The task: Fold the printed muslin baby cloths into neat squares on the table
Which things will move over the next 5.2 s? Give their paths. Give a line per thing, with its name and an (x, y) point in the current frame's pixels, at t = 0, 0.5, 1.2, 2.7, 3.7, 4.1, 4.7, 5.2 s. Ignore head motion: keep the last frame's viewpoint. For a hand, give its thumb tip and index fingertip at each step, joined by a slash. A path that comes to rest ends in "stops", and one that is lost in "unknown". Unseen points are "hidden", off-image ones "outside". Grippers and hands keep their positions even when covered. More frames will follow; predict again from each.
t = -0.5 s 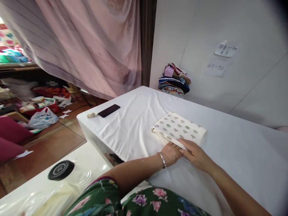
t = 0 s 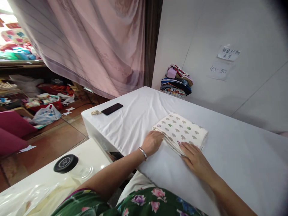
left hand: (162, 139)/(165, 137) (156, 132)/(157, 125) (155, 129)/(158, 127) (170, 134)/(171, 128) (181, 125)/(179, 117) (180, 125)/(178, 118) unknown
right hand: (184, 157)/(179, 145) (186, 156)/(183, 145) (188, 158)/(185, 147) (190, 158)/(185, 148) (185, 129)/(191, 124) (182, 129)/(187, 121) (174, 140)/(175, 132) (190, 126)/(190, 123)

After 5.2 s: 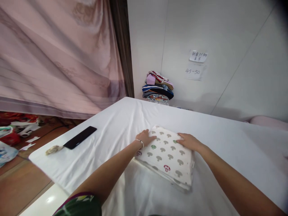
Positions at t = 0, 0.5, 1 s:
white mushroom-print muslin cloth: (165, 155) (170, 138) (171, 138)
left hand: (157, 136)/(150, 132) (169, 119)/(166, 114) (160, 153)/(162, 145)
right hand: (177, 139)/(177, 134) (183, 141)/(183, 143) (187, 143)/(186, 143)

